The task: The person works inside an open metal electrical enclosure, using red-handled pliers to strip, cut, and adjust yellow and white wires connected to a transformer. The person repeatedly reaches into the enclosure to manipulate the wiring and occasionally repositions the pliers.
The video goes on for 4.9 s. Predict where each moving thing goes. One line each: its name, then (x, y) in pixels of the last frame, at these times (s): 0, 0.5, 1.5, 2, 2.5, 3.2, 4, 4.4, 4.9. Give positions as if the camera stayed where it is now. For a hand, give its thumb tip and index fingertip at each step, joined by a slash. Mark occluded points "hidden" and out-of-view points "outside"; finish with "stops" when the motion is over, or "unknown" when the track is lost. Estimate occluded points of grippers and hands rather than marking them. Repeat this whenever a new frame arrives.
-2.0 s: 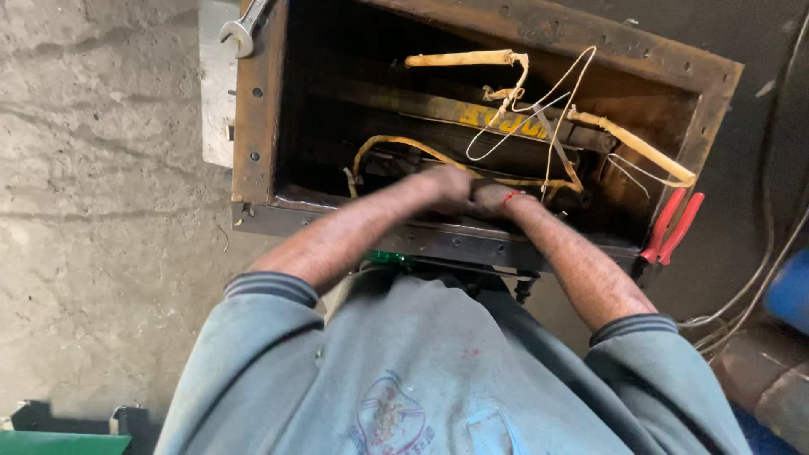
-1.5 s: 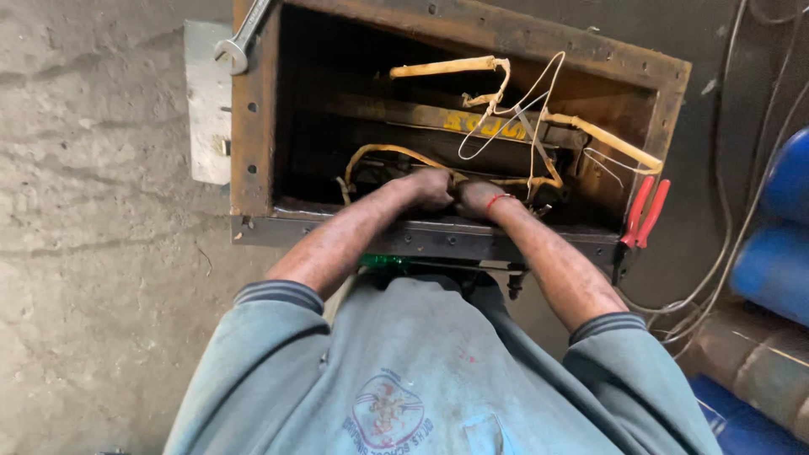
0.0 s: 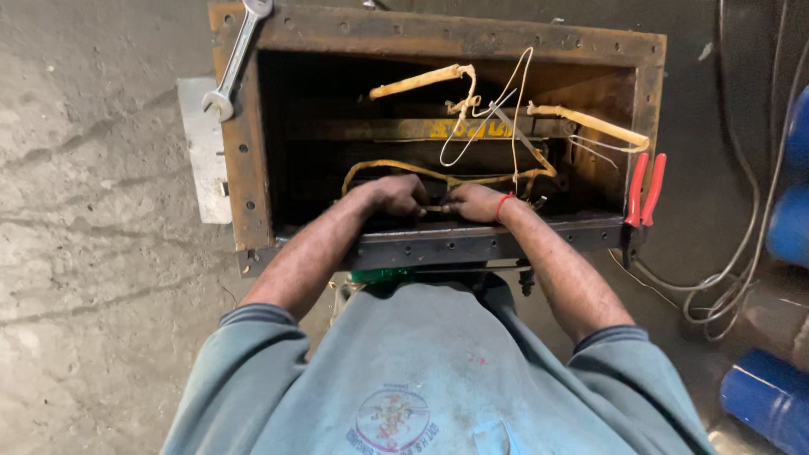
short yellow lead with flat metal end: (436, 209) (429, 208) (411, 209) (417, 206) (415, 205) (417, 207) (420, 213) (436, 210) (433, 210)
left hand: (420, 215)/(425, 204) (410, 202)/(413, 197) (399, 201)/(383, 198) (400, 199)/(381, 196) (400, 199)/(380, 195) (399, 199)/(380, 195) (402, 204)/(383, 199) (421, 196)/(420, 192) (428, 204)/(426, 208)
right hand: (451, 208)/(446, 206) (452, 210)/(442, 199) (423, 210)/(442, 207) (439, 203)/(443, 194) (427, 207)/(435, 199) (438, 204)/(431, 202) (451, 207)/(450, 203) (495, 225)/(490, 228) (491, 279)/(493, 270)

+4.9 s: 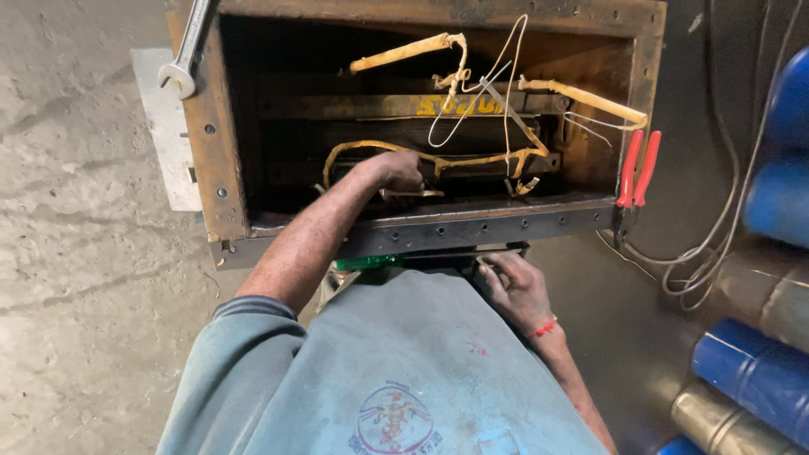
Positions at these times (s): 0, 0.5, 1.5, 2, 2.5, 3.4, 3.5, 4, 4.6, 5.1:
short yellow lead with flat metal end: (422, 193) (426, 193) (409, 196) (400, 195) (401, 200) (405, 196) (406, 196) (390, 198) (391, 203) (399, 209)
left hand: (417, 187)/(415, 190) (419, 190)/(430, 185) (370, 273)/(371, 255) (338, 234)/(328, 222) (356, 232)/(348, 216) (394, 201)/(396, 193) (392, 203)/(394, 192) (370, 181)/(363, 180) (377, 178)/(377, 169) (385, 168)/(379, 158)
right hand: (483, 268)/(485, 258) (443, 183)/(444, 175) (429, 202)/(411, 186) (420, 204)/(408, 200) (409, 172)/(407, 172) (473, 227)/(474, 208) (468, 220)/(470, 205) (404, 202)/(401, 190) (401, 206)/(408, 198) (420, 205)/(420, 192)

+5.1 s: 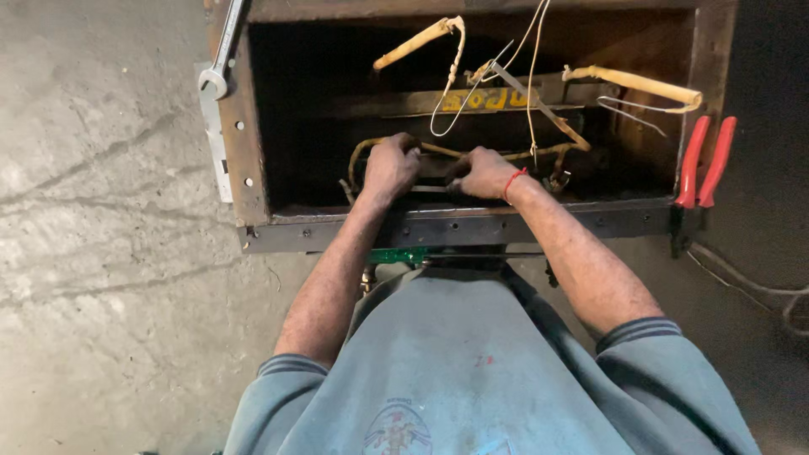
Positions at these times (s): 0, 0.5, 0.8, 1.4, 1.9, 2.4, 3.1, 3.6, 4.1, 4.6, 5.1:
red-handled pliers: (699, 177) (699, 177) (699, 177) (699, 177) (698, 148) (715, 164) (567, 145) (475, 130) (528, 62) (509, 131) (427, 99)
short yellow lead with flat metal end: (432, 188) (442, 187) (452, 188) (441, 179) (447, 186) (443, 196) (443, 196) (447, 180) stops
paper-wrapped lead with hooked bare wire: (434, 32) (434, 32) (434, 32) (434, 32) (434, 32) (434, 32) (434, 32) (434, 32) (424, 2) (357, 20) hidden
left hand: (417, 147)/(413, 139) (420, 185)/(416, 177) (443, 183)/(462, 171) (421, 179)/(430, 160) (424, 190)/(416, 178) (409, 196)/(409, 194) (426, 200)/(417, 201) (430, 165)/(433, 169) (455, 95)/(459, 31) (404, 35)/(411, 10) (406, 106)/(436, 145)
right hand: (456, 185)/(458, 174) (525, 235)/(522, 224) (519, 303)/(524, 287) (585, 246)/(600, 237) (667, 159)/(735, 121) (681, 172)/(725, 149) (570, 134)/(572, 99) (466, 132)/(465, 88) (505, 54)/(517, 18) (515, 103)/(504, 86) (420, 79)/(415, 66)

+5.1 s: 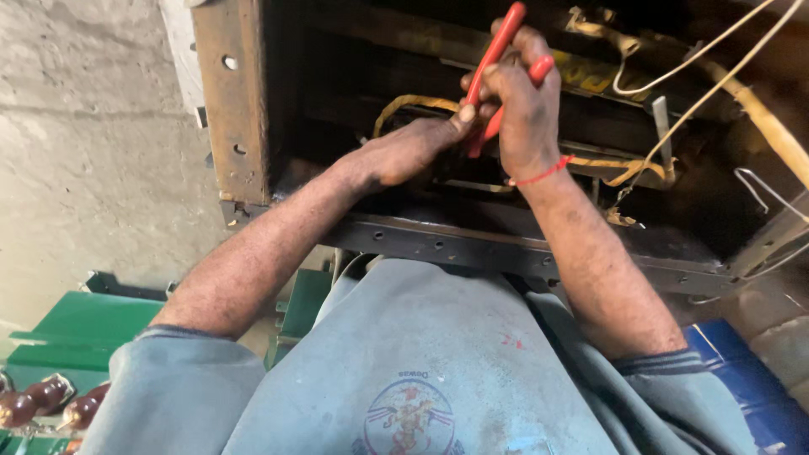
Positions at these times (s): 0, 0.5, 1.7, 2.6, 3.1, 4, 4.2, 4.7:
red-handled pliers: (496, 95) (482, 95) (478, 92) (498, 88) (488, 108) (508, 109) (513, 97) (493, 89)
short yellow lead with flat metal end: (478, 186) (478, 186) (478, 186) (478, 186) (486, 191) (489, 191) (487, 187) (493, 180)
left hand: (469, 113)/(478, 149) (483, 147)/(472, 131) (471, 149)/(464, 149) (506, 104)/(493, 117) (490, 154)/(489, 95) (520, 173)/(484, 94) (529, 159)/(506, 74) (482, 158)/(500, 96)
right hand: (501, 73)/(495, 27) (489, 57)/(488, 23) (474, 64)/(470, 36) (530, 27)/(505, 20) (489, 54)/(503, 33) (517, 78)/(524, 52) (504, 55)/(486, 26) (518, 35)/(490, 8)

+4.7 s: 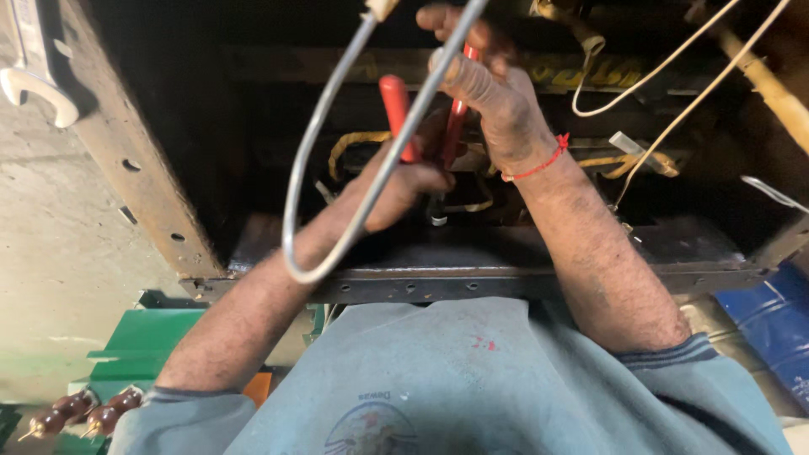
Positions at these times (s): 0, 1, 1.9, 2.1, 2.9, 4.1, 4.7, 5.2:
red-handled pliers: (430, 133) (410, 115) (442, 133) (456, 144) (464, 124) (421, 117) (496, 179) (574, 326)
left hand: (450, 187)/(467, 109) (444, 179)/(460, 143) (453, 182)/(467, 170) (454, 191)/(451, 170) (452, 169)/(451, 154) (441, 133)/(464, 134) (425, 231)/(419, 196) (435, 217)/(451, 201)
right hand: (445, 70)/(426, 21) (380, 101)/(408, 40) (421, 77)/(441, 64) (442, 75)/(467, 62) (456, 75)/(485, 19) (402, 140)/(402, 57) (518, 216)/(582, 78) (590, 383)/(736, 322)

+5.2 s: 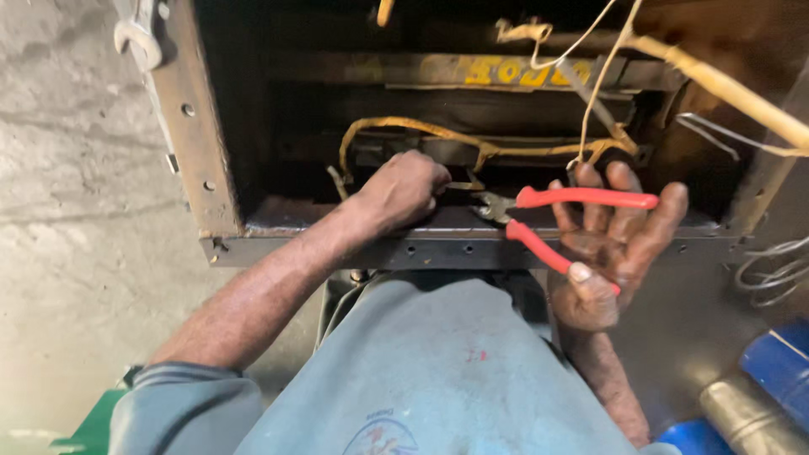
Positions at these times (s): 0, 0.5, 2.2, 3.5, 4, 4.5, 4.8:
red-handled pliers: (556, 224) (527, 218) (472, 190) (509, 193) (581, 200) (513, 146) (504, 142)
short yellow lead with flat metal end: (461, 186) (450, 174) (440, 209) (449, 193) (461, 189) (474, 185) (470, 183)
left hand: (432, 192)/(445, 180) (431, 177)/(440, 154) (516, 195)/(492, 209) (479, 184)/(496, 182) (478, 189)/(448, 202) (470, 194)/(464, 192) (469, 195)/(461, 196)
right hand: (577, 265)/(683, 188) (536, 266)/(630, 206) (463, 228)/(478, 165) (526, 203)/(601, 153) (624, 252)/(695, 118) (543, 171)/(529, 61) (523, 161)/(493, 79)

